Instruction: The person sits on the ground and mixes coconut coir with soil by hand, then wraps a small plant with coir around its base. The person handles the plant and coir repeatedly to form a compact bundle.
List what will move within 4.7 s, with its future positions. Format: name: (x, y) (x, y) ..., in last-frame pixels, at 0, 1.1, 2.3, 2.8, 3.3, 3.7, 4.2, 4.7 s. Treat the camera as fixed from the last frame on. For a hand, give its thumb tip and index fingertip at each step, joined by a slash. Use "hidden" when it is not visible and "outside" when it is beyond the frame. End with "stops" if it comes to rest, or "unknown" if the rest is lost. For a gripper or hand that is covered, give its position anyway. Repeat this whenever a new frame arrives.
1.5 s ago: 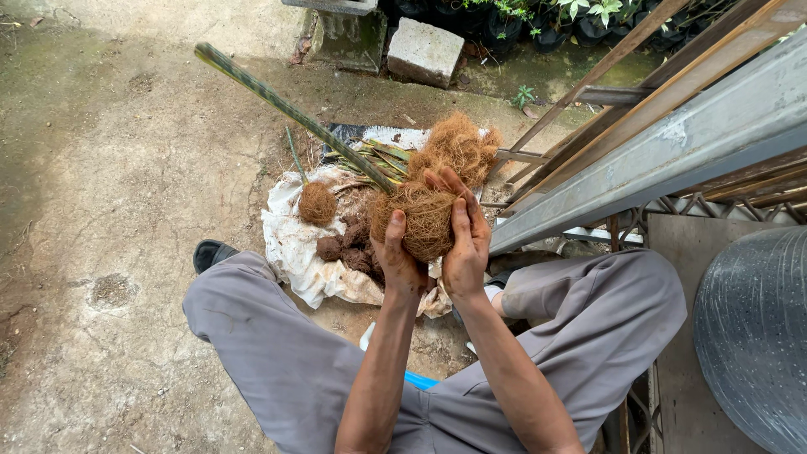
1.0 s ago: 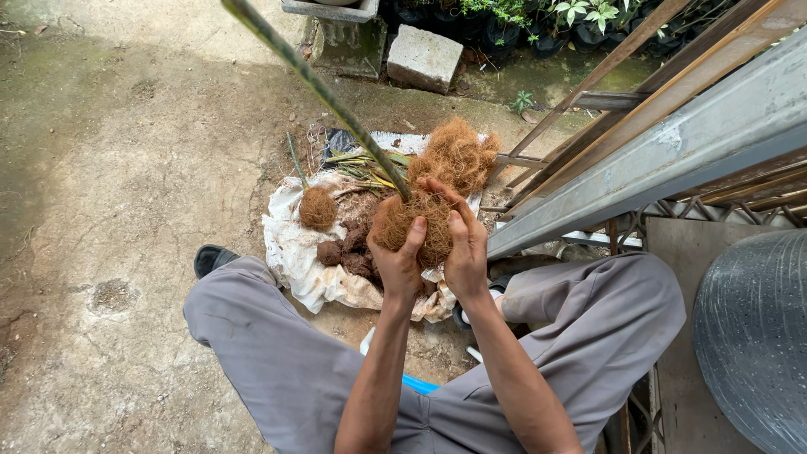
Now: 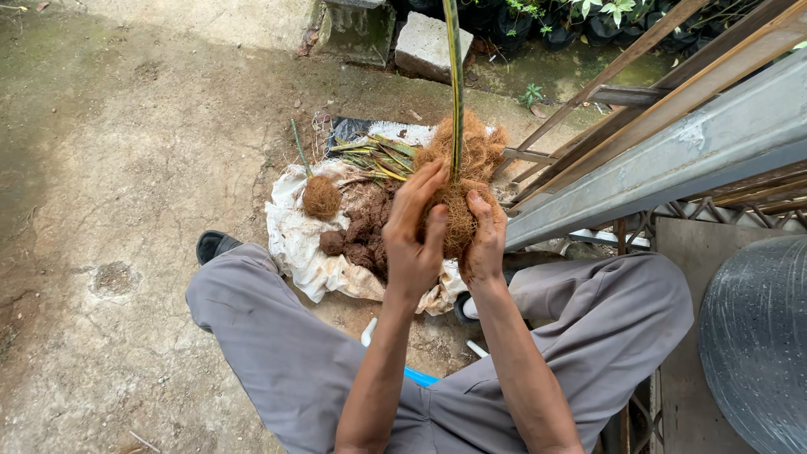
snake plant cutting in coir ball: (453, 217) (426, 210) (438, 213) (424, 210) (427, 216) (437, 218) (430, 221) (420, 219)
left hand: (441, 208)/(440, 177) (389, 200)/(409, 183) (400, 209)/(423, 187) (411, 215)/(395, 182) (438, 227)/(419, 191) (448, 235)/(432, 191) (453, 237)/(433, 183) (447, 227)/(440, 199)
right hand: (475, 197)/(462, 187) (468, 273)/(511, 180) (473, 223)/(469, 176) (542, 209)/(478, 187) (468, 205)/(442, 195) (471, 213)/(455, 198) (461, 207)/(461, 171) (447, 239)/(428, 177)

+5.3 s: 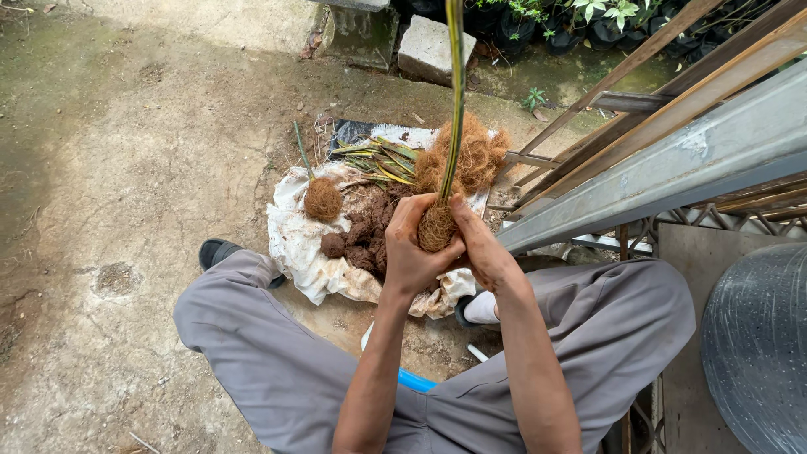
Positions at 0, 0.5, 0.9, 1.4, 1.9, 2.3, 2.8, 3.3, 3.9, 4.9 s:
snake plant cutting in coir ball: (438, 226) (443, 225) (445, 218) (441, 230) (432, 228) (399, 224) (355, 228) (349, 198) (359, 207) (344, 210)
left hand: (458, 234)/(442, 197) (437, 204)/(439, 187) (384, 190)/(396, 174) (417, 211)/(425, 204) (444, 251)/(411, 207) (398, 226)/(374, 208) (351, 211)/(341, 209) (350, 181)/(335, 182) (364, 195)/(336, 193) (352, 223)/(333, 225)
right hand: (469, 196)/(441, 204) (466, 202)/(439, 200) (461, 196)/(441, 196) (451, 203)/(434, 205) (436, 204)/(439, 207) (425, 197)/(408, 211) (375, 211)/(373, 220) (361, 190)/(362, 189) (363, 193)/(351, 202) (363, 224)/(378, 199)

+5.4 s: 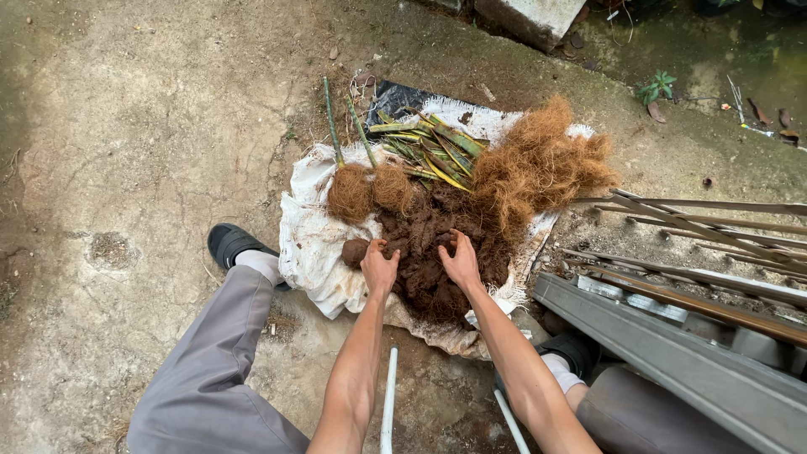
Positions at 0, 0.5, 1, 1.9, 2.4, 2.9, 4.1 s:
dark brown clump of soil: hidden hidden hidden hidden (451, 263) (443, 303) (486, 306)
left hand: (399, 249)/(384, 241) (431, 233)/(422, 220) (465, 189)/(423, 182) (458, 199)/(445, 180) (466, 267)/(454, 247) (458, 297)/(453, 295) (478, 307)/(496, 286)
right hand: (437, 244)/(453, 223) (470, 253)/(474, 245) (475, 231)/(472, 228) (500, 240)/(495, 239) (503, 256)/(480, 264) (513, 292)/(487, 294) (534, 281)/(471, 270)

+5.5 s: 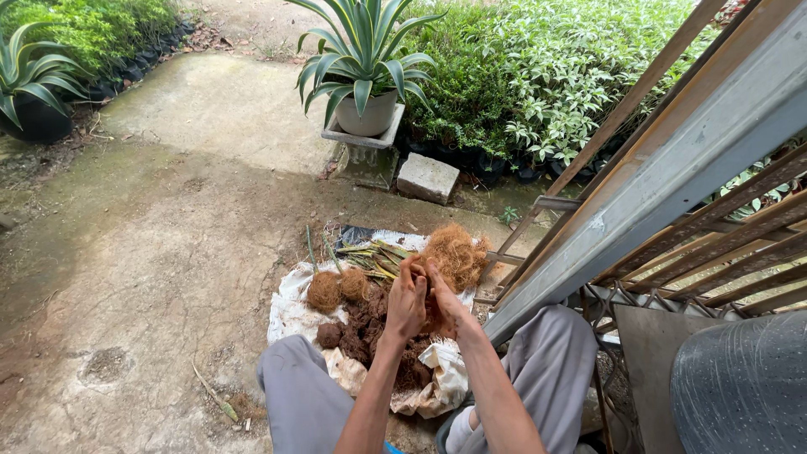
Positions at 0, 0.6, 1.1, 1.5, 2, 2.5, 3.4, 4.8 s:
dark brown clump of soil: (425, 288) (428, 299) (434, 302) (451, 293) (434, 289) (422, 286) (415, 300) (434, 272)
left hand: (420, 274)/(416, 257) (419, 286)/(424, 263) (418, 285)/(419, 288) (442, 282)/(427, 265) (416, 273)/(432, 271) (393, 280)/(418, 275) (402, 277)/(404, 273) (380, 263)/(402, 259)
right hand: (439, 266)/(417, 296) (431, 276)/(416, 285) (445, 262)/(423, 294) (465, 251)/(433, 272) (437, 268)/(433, 258) (411, 291)/(423, 263) (420, 283)/(421, 275) (424, 262)/(429, 268)

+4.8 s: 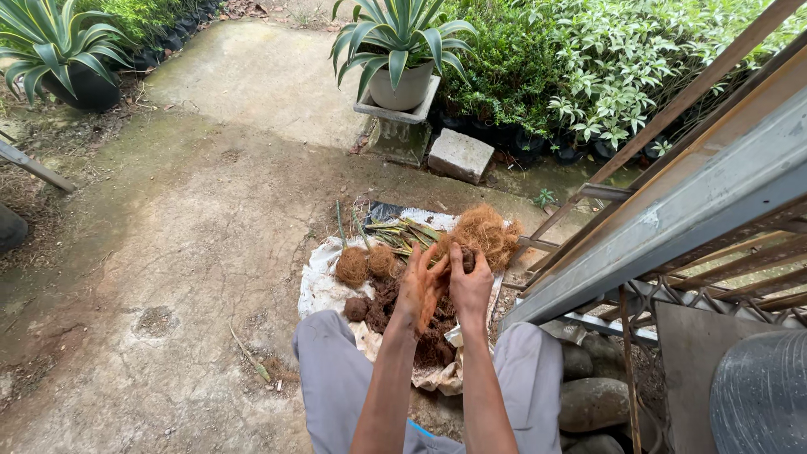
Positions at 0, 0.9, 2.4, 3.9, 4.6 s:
dark brown clump of soil: (464, 260) (466, 270) (420, 274) (472, 287) (466, 290)
left hand: (411, 247)/(432, 244) (415, 253)/(427, 258) (400, 256)/(410, 264) (449, 265)/(458, 234) (457, 280)/(454, 232)
right hand: (455, 249)/(459, 256) (483, 251)/(464, 269) (452, 262)/(464, 246) (473, 260)/(444, 257) (465, 261)/(454, 251)

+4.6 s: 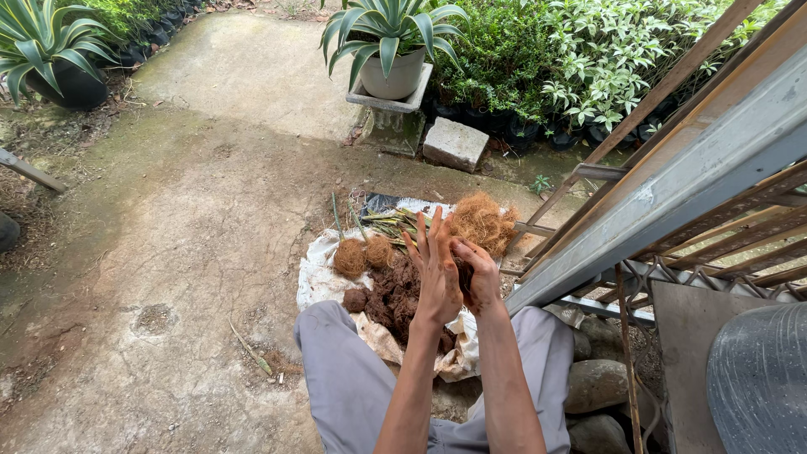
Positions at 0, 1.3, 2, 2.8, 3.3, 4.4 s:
dark brown clump of soil: (463, 274) (427, 279) (438, 254) (452, 253) (439, 256) (447, 258)
left hand: (453, 262)/(449, 215) (397, 249)/(420, 262) (434, 253)/(423, 234) (450, 248)/(447, 249) (433, 251)/(440, 259) (436, 247)/(452, 241)
right hand: (460, 246)/(449, 237) (502, 245)/(474, 247) (457, 244)/(442, 261) (462, 253)/(452, 251) (453, 259)/(442, 259) (463, 254)/(449, 250)

